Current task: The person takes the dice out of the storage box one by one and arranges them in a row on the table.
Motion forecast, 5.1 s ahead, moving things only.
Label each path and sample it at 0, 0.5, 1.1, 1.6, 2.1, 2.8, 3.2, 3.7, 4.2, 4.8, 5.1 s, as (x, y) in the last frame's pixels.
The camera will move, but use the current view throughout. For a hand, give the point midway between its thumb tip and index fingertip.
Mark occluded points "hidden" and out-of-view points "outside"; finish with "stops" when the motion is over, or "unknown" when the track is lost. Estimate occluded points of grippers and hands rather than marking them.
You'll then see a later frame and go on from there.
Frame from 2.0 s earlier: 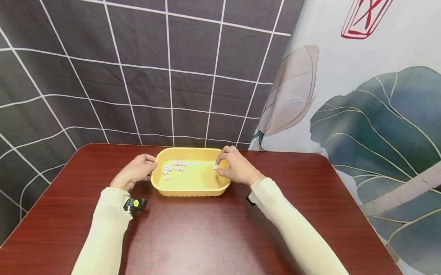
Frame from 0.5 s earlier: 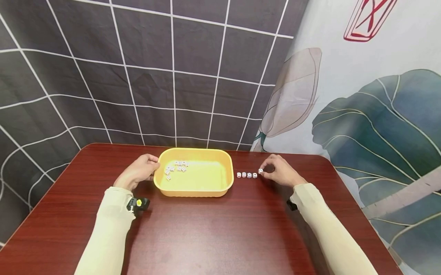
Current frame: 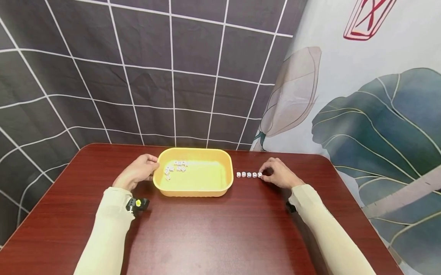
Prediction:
small white die: (184, 169) (184, 169) (184, 169) (184, 169) (184, 169) (184, 169) (183, 168) (183, 168) (191, 169) (223, 167) (234, 166)
right hand: (264, 177) (265, 175) (248, 165) (226, 163) (204, 168) (188, 170) (188, 173) (188, 172) (196, 171) (226, 170) (237, 170)

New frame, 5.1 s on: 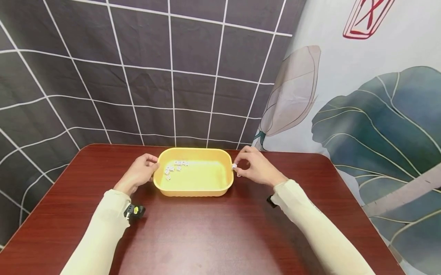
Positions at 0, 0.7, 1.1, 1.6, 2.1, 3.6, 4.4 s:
small white die: (234, 166) (264, 169) (265, 173) stops
right hand: (237, 169) (268, 173) (270, 175) (269, 176) (268, 171) (195, 164) (192, 172)

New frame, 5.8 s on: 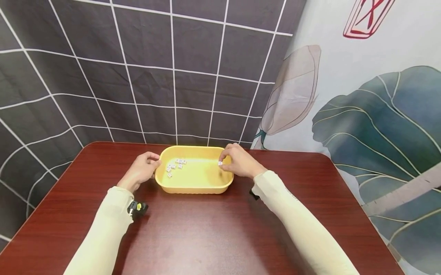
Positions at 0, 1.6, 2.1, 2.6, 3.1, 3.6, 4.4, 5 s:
small white die: (220, 163) (270, 171) stops
right hand: (223, 166) (274, 173) (273, 174) (273, 173) (258, 164) (233, 159) (195, 165) (189, 169)

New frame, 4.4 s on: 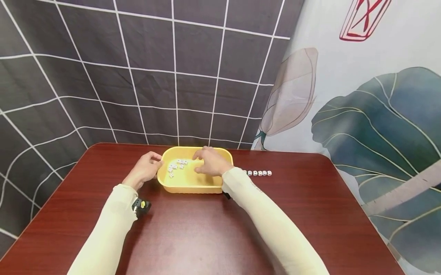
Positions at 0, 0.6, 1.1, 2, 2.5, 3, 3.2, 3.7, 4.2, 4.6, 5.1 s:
small white die: (185, 162) (185, 162) (185, 171) (194, 166) (212, 163) (234, 163) (240, 163) (259, 164) (273, 168) (276, 172) (274, 172)
right hand: (196, 165) (190, 169) (188, 175) (198, 170) (216, 166) (236, 166) (243, 166) (263, 167) (277, 171) (280, 174) (279, 175)

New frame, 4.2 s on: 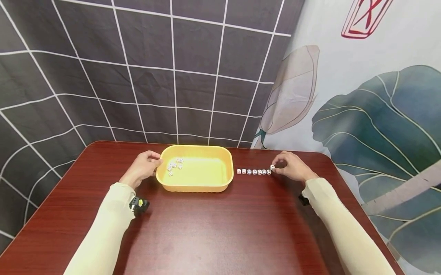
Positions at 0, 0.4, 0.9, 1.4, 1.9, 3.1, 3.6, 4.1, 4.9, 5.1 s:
small white die: hidden hidden hidden hidden hidden hidden (181, 161) (181, 161) (183, 171) (183, 173)
right hand: (277, 170) (280, 173) (279, 174) (278, 167) (262, 159) (208, 159) (190, 164) (183, 167) (186, 175) (186, 176)

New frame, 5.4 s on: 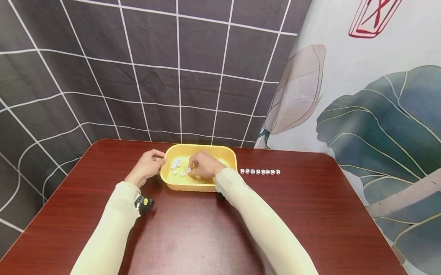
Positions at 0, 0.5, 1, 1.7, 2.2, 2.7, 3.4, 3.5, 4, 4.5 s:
small white die: (189, 170) (197, 166) (215, 163) (241, 162) (261, 162) (276, 165) (284, 171) stops
right hand: (192, 174) (201, 169) (218, 166) (243, 165) (264, 165) (281, 168) (288, 173) (288, 174) (288, 174) (279, 167)

